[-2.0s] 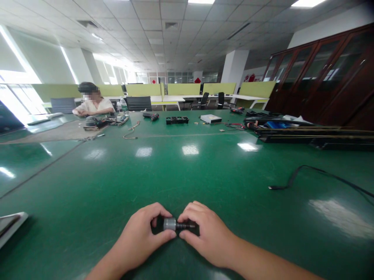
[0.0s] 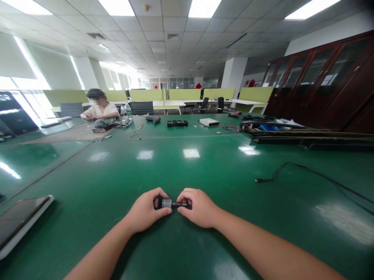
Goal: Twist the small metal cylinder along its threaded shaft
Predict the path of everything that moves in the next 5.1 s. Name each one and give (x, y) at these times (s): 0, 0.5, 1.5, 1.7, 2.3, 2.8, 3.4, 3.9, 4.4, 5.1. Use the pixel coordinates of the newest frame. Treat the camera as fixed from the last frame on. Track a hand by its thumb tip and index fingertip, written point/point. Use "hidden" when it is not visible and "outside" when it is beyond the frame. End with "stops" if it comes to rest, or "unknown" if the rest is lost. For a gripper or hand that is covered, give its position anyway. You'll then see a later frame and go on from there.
small black coil spring: (179, 205) (180, 204) (196, 199) (192, 200) (178, 201) (177, 199) (176, 199) (180, 199) (182, 199) (189, 197)
right hand: (180, 210)/(179, 206) (182, 210)/(178, 205) (193, 204)/(191, 203) (188, 204)/(186, 202) (177, 204)/(174, 201) (177, 199)/(173, 197) (175, 202)/(172, 200) (179, 202)/(176, 200) (182, 202)/(180, 200) (188, 202)/(183, 199)

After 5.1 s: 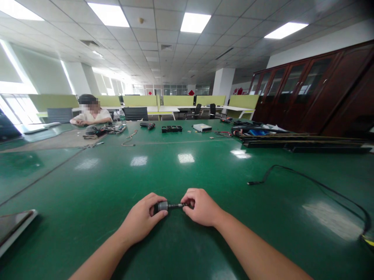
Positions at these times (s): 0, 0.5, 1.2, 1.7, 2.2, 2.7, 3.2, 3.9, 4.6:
small black coil spring: (186, 204) (175, 206) (176, 207) (176, 207) (176, 207) (178, 207) (181, 207) (189, 205) (176, 207)
right hand: (186, 209)/(180, 206) (181, 214)/(173, 201) (178, 213)/(173, 205) (174, 212)/(171, 207) (177, 212)/(175, 209) (179, 211)/(177, 208) (181, 211)/(179, 208) (188, 208)/(186, 207) (181, 214)/(174, 203)

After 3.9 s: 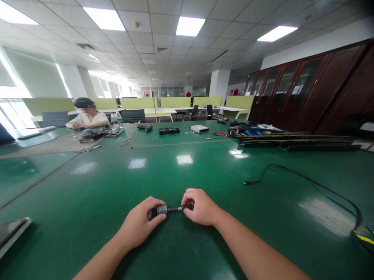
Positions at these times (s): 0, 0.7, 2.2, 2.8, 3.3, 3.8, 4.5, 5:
small black coil spring: (187, 207) (173, 209) (175, 211) (178, 212) (184, 211) (189, 207) (174, 210) (173, 211)
right hand: (186, 211)/(184, 210) (179, 217)/(171, 206) (174, 217)/(172, 213) (179, 216)/(178, 213) (183, 216)/(182, 213) (188, 212)/(187, 210) (183, 216)/(172, 204) (176, 215)/(173, 211)

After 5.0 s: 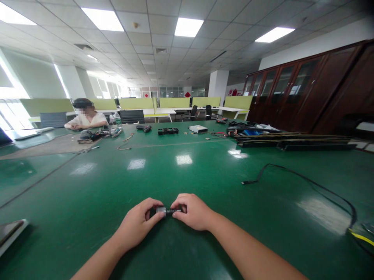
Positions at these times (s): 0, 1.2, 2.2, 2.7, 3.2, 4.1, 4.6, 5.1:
small black coil spring: (171, 212) (173, 213) (178, 213) (187, 208) (179, 213) (171, 211) stops
left hand: (163, 212)/(163, 208) (162, 219)/(163, 211) stops
right hand: (174, 215)/(171, 212) (172, 218)/(169, 215) (180, 217)/(178, 215) (187, 211)/(184, 210) (181, 217)/(176, 214) (175, 217)/(170, 212) (172, 218)/(167, 210) (171, 220)/(167, 213)

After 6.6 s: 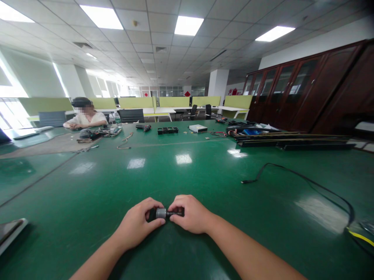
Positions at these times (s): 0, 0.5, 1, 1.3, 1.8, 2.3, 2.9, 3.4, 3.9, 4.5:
small black coil spring: (173, 213) (174, 213) (173, 213) (174, 213) (174, 213) (178, 212) (189, 208) (187, 210) (172, 213) (172, 214)
right hand: (171, 219)/(168, 215) (173, 219)/(170, 216) (172, 218)/(172, 215) (172, 219)/(173, 215) (174, 219)/(174, 215) (175, 218)/(176, 215) (186, 215)/(185, 213) (184, 216)/(183, 214) (176, 218)/(165, 204) (173, 221)/(168, 216)

